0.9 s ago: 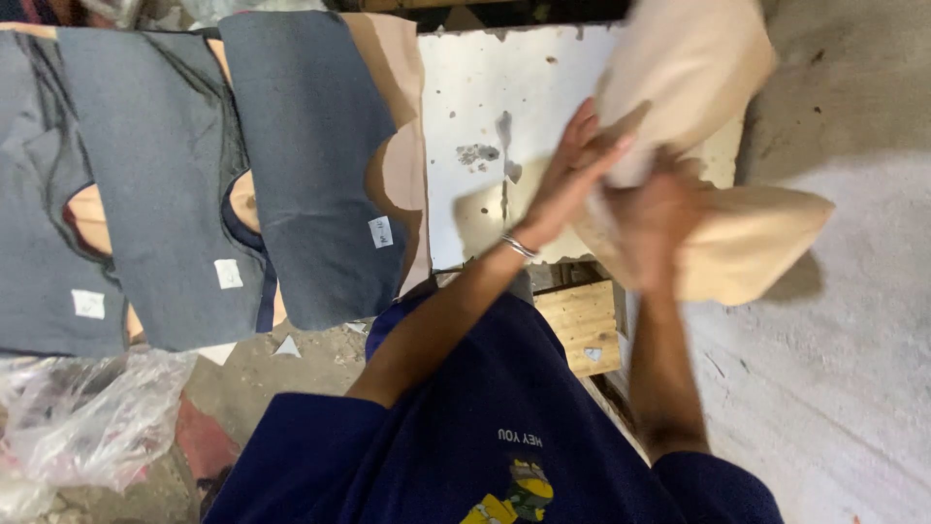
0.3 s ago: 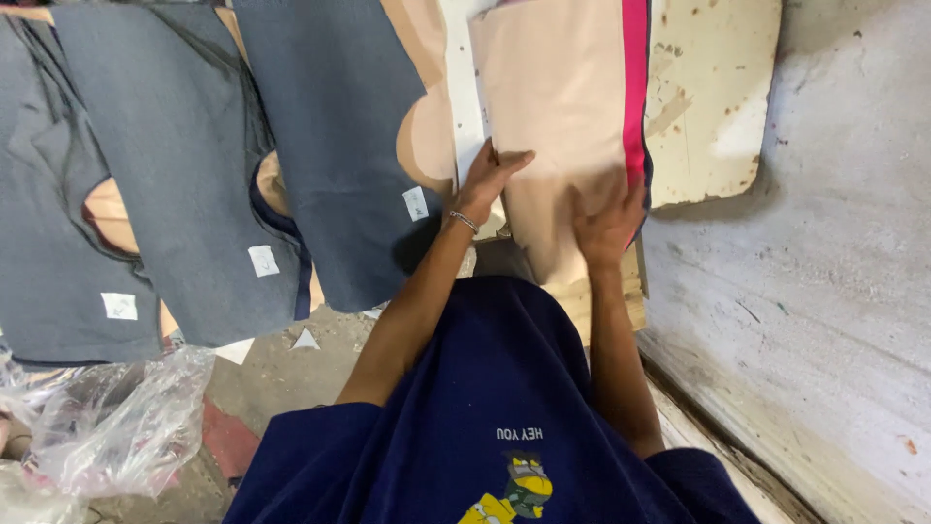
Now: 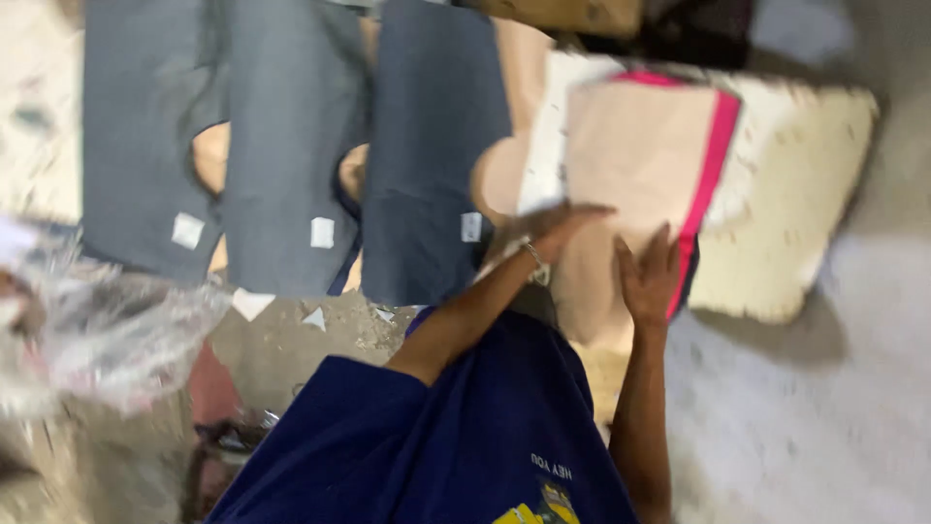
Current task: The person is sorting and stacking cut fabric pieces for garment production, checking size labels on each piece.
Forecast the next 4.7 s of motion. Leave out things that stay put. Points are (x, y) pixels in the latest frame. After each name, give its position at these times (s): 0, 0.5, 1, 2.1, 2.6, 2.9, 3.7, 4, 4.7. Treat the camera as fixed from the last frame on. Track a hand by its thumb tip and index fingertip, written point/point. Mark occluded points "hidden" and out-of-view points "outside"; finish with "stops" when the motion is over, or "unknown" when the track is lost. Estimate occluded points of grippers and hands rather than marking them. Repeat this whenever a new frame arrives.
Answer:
stack of peach, pink and dark fabric pieces: (640, 182) (704, 159) (647, 171) (630, 168) (629, 160) stops
left hand: (605, 206)/(606, 183) (800, 236)/(757, 156) (591, 206)/(571, 171) (546, 213)/(547, 205) (569, 190)/(572, 193) (571, 194)/(571, 197) (582, 208)/(580, 206) (589, 206)/(585, 206) (585, 208)/(579, 220)
right hand: (622, 248)/(669, 226) (728, 195)/(697, 194) (698, 221)/(714, 209) (556, 219)/(556, 215) (563, 210)/(563, 202) (566, 205)/(566, 213) (573, 222)/(569, 222) stops

